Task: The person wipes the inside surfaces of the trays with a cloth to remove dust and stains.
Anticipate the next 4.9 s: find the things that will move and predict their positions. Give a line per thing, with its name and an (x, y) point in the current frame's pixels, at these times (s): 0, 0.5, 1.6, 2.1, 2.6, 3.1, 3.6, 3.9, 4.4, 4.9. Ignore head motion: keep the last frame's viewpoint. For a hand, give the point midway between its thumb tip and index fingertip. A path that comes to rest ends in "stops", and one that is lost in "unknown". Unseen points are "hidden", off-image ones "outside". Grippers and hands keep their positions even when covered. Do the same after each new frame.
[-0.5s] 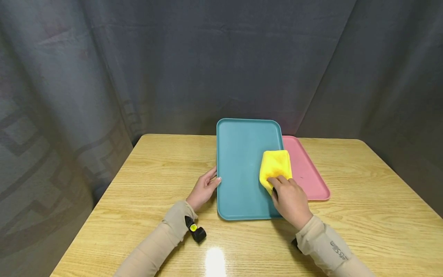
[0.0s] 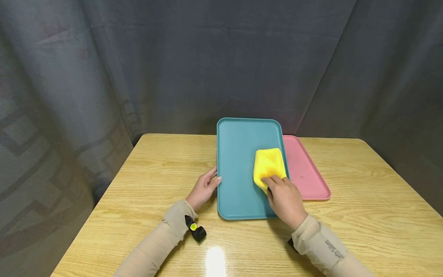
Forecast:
yellow cloth: (269, 167) (261, 168) (242, 171) (237, 172) (234, 174) (234, 177) (238, 178) (244, 178) (256, 179) (267, 178)
right hand: (269, 188) (261, 188) (240, 194) (235, 195) (230, 197) (229, 201) (236, 202) (242, 201) (255, 200) (266, 199)

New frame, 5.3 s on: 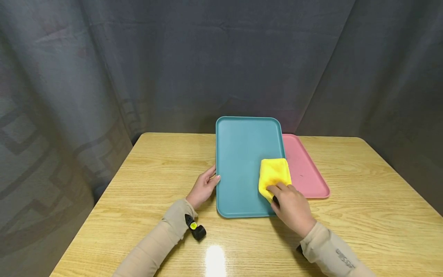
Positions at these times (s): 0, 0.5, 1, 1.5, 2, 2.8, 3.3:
yellow cloth: (275, 178) (278, 180) (273, 188) (260, 190) (237, 192) (239, 192) hidden
right hand: (273, 198) (276, 200) (272, 208) (261, 212) (239, 216) (239, 215) unknown

